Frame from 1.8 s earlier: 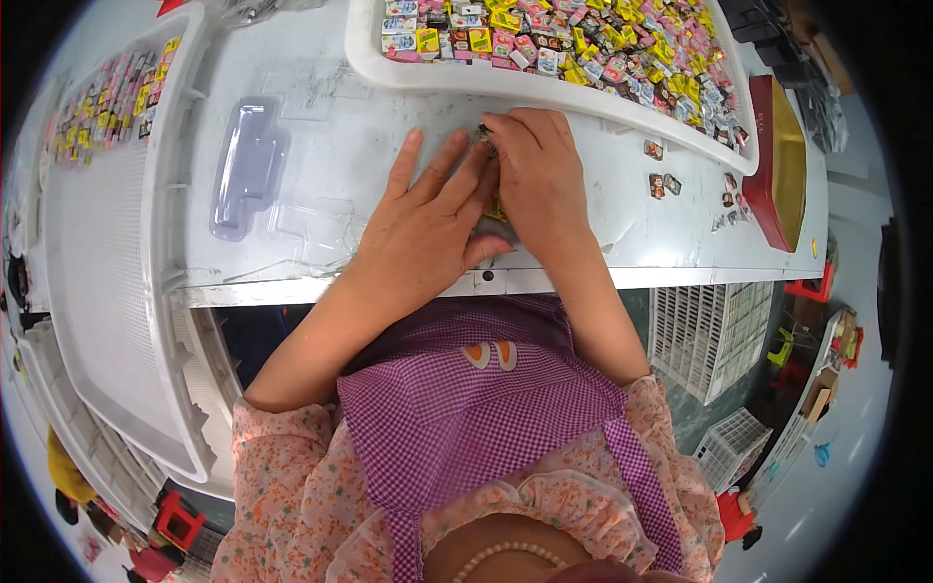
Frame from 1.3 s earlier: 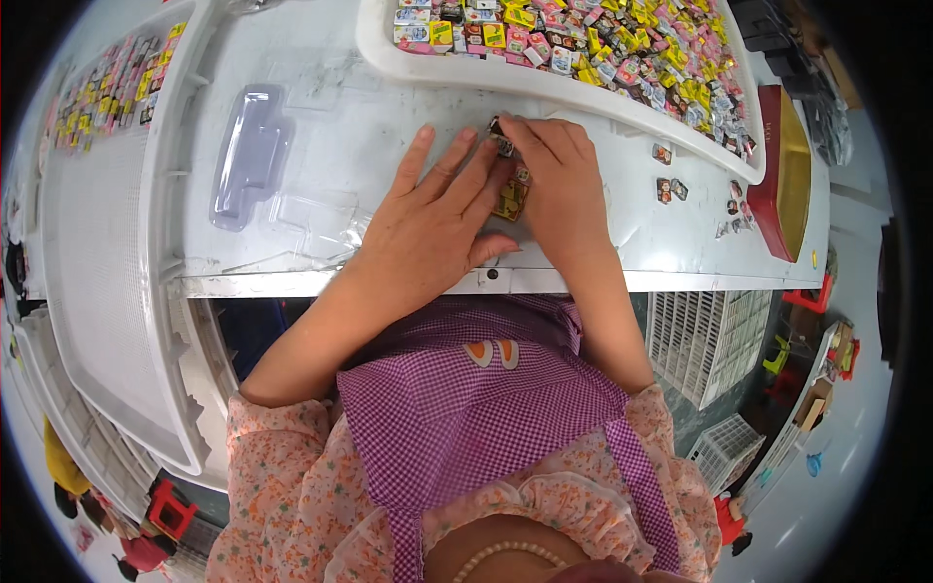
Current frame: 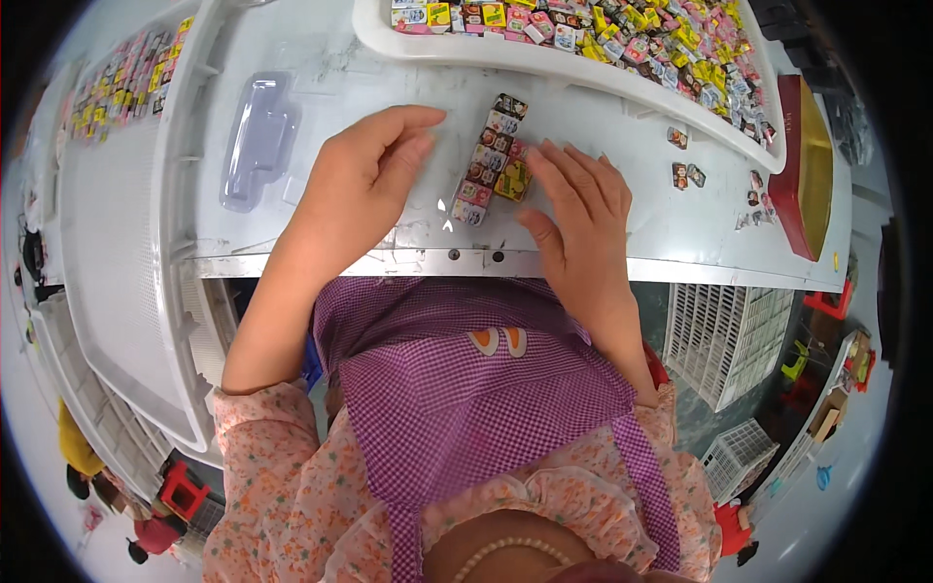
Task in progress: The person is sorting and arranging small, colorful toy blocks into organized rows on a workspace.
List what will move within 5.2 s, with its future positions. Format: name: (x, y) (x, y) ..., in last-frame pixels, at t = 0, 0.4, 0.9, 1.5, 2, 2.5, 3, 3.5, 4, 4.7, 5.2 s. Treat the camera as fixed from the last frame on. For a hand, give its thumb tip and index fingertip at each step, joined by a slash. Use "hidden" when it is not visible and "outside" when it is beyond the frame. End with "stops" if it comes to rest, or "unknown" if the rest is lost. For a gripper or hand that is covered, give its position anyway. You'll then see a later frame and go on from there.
clear blister pack filled with colorful blocks: (493, 160) (493, 162) (498, 182) (150, 76) (169, 56) (174, 64) (173, 62) (176, 63) (180, 62) (180, 56) (186, 57)
black toy block: (510, 106) (508, 108) (492, 116) hidden hidden hidden hidden hidden hidden hidden hidden
left hand: (423, 146)/(430, 123) (455, 146)/(458, 122) (491, 151)/(476, 161) (131, 121)/(153, 103) (131, 94)/(150, 78) (148, 106)/(167, 120) (159, 104)/(177, 129) (130, 121)/(142, 120) (144, 94)/(157, 92) (174, 110)/(164, 86) (149, 132)/(153, 114)
right hand: (528, 210)/(534, 152) (515, 223)/(542, 156) (530, 230)/(544, 162) (563, 226)/(573, 168) (558, 222)/(569, 172) (553, 222)/(563, 172) (553, 221)/(562, 177) (550, 221)/(562, 177) (552, 222)/(562, 178) (554, 217)/(563, 176) (574, 209)/(576, 173)

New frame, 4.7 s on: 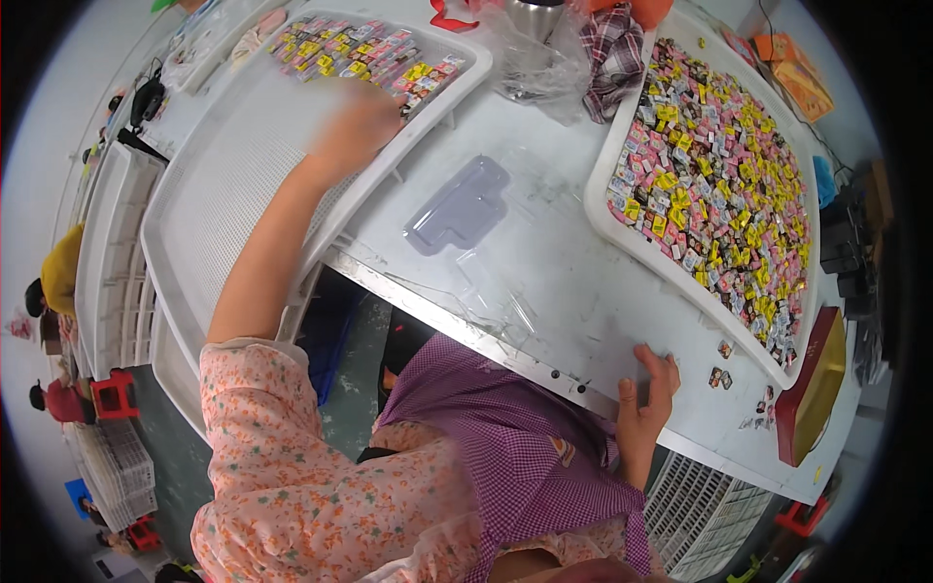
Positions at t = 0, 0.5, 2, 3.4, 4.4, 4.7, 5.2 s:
clear plastic blister tray: (487, 286) (487, 286) (487, 286) (487, 286) (487, 286) (470, 251) (589, 305)
stack of translucent blister trays: (458, 206) (458, 206) (458, 206) (458, 206) (451, 175) (459, 176) (483, 184)
left hand: (400, 124)/(399, 97) (363, 120)/(367, 106) (402, 124)/(404, 80) (400, 112)/(394, 78) (438, 211)/(434, 174) (446, 216)/(439, 182) (479, 245)/(487, 206)
right hand: (622, 377)/(639, 351) (635, 377)/(647, 352) (623, 379)/(634, 360) (617, 384)/(626, 366) (591, 366)/(603, 341) (480, 336)/(485, 294) (628, 373)/(616, 342)

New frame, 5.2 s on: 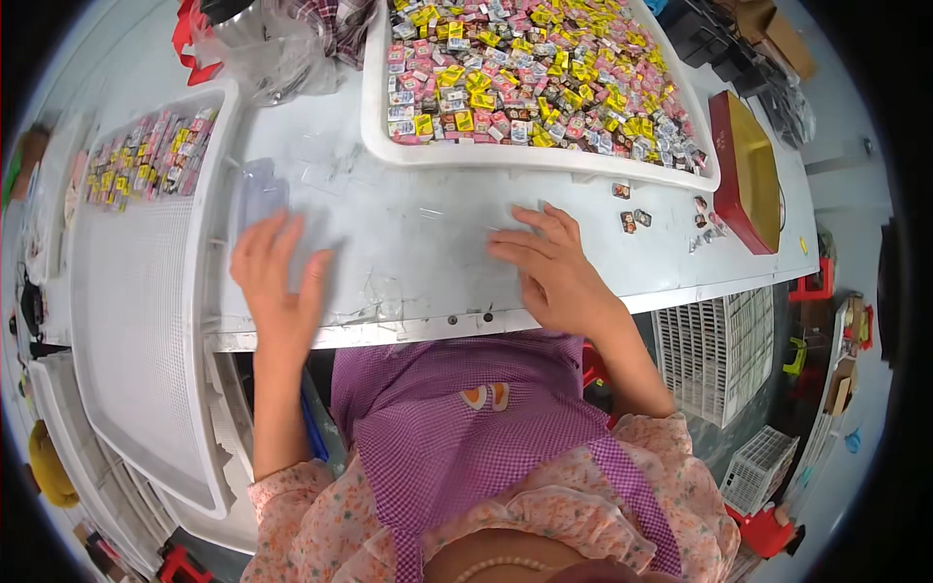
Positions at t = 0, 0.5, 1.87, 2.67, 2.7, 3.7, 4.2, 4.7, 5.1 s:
clear plastic blister tray: (455, 233) (456, 242) (455, 260) (455, 260) (455, 260) (488, 250) (485, 253) stops
handful of pink, black and white blocks: hidden hidden (504, 62) hidden hidden (445, 215) (447, 215) (450, 221) (459, 222)
handful of yellow and pink blocks: hidden hidden (558, 71) (652, 81) (648, 79) (528, 237) (523, 241) (524, 246) (522, 253)
left hand: (311, 252)/(291, 216) (436, 120)/(445, 78) (509, 83)/(503, 52) (465, 9)/(462, 27) (460, 9)/(460, 25) (474, 202)/(478, 193) (468, 193)/(466, 195) (476, 203)/(472, 202) (489, 223)/(483, 217)
right hand: (532, 272)/(498, 252) (533, 270)/(506, 257) (538, 74)/(549, 64) (653, 36)/(639, 33) (657, 42)/(641, 37) (530, 232)/(521, 224) (529, 244)/(525, 222) (527, 261)/(522, 240) (526, 255)/(523, 240)

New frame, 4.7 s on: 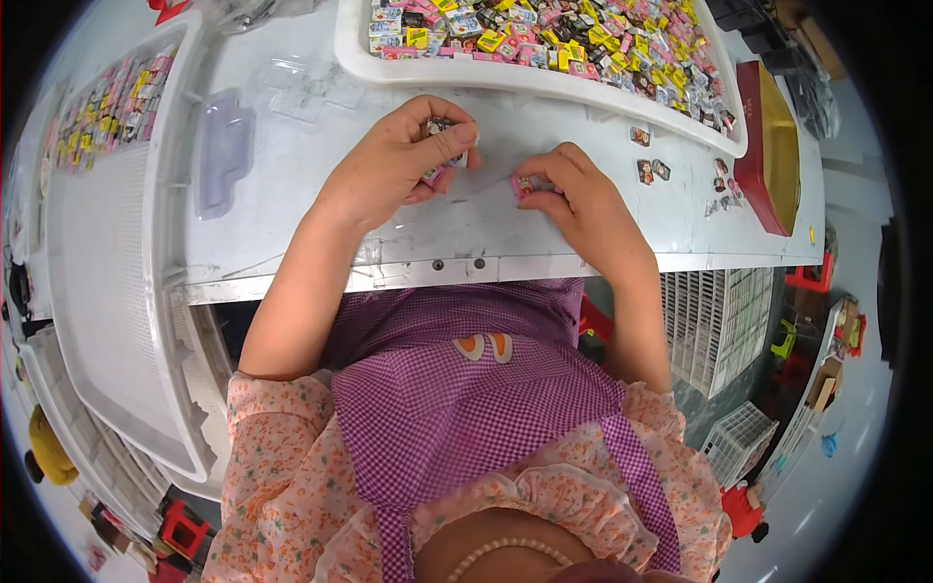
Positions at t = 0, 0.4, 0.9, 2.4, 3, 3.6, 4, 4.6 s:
clear plastic blister tray: (481, 194) (483, 197) (503, 199) (463, 183) (460, 175) (460, 175) (455, 168) (447, 170)
handful of pink, black and white blocks: (442, 150) (452, 152) (499, 179) (442, 174) (426, 197) (423, 187) (436, 180) (429, 164)
handful of yellow and pink blocks: (526, 185) (524, 193) (596, 199) (472, 176) (610, 182) (548, 166) (494, 159) (454, 173)
left hand: (473, 131)/(469, 131) (488, 155)/(481, 149) (508, 194)/(498, 179) (429, 183)/(436, 161) (426, 211)/(429, 179) (426, 199)/(423, 178) (430, 195)/(431, 171) (413, 164)/(409, 154)
right hand: (529, 202)/(525, 178) (528, 195)/(525, 178) (593, 151)/(578, 141) (476, 190)/(469, 168) (622, 141)/(598, 121) (547, 155)/(525, 137) (488, 170)/(479, 150) (470, 177)/(457, 162)

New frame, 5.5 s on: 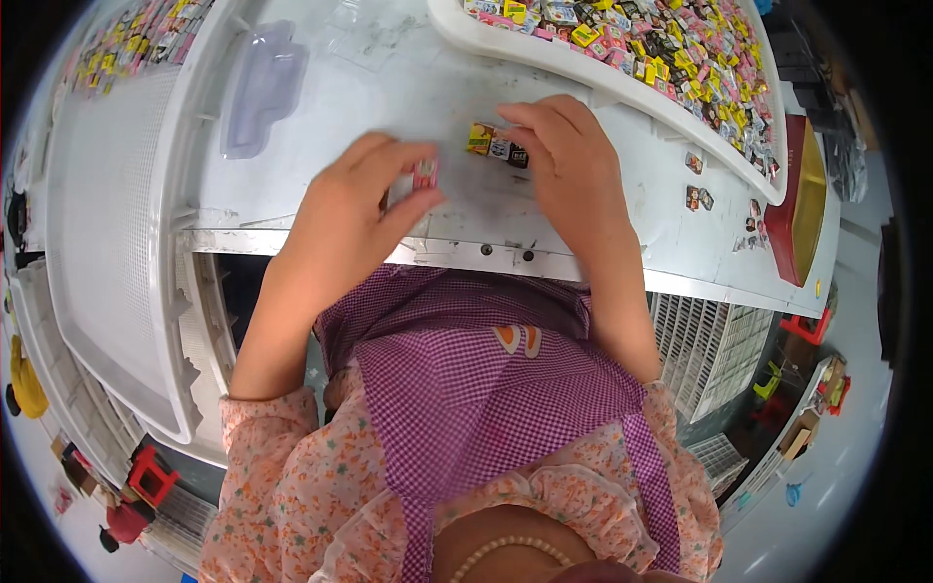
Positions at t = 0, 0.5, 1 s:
pink toy block: (426, 175) (459, 143) hidden
left hand: (431, 203)/(430, 167) (462, 162)/(463, 126) (456, 179)/(460, 125)
right hand: (524, 134)/(507, 114) (550, 146)/(537, 126) (551, 143)/(537, 124)

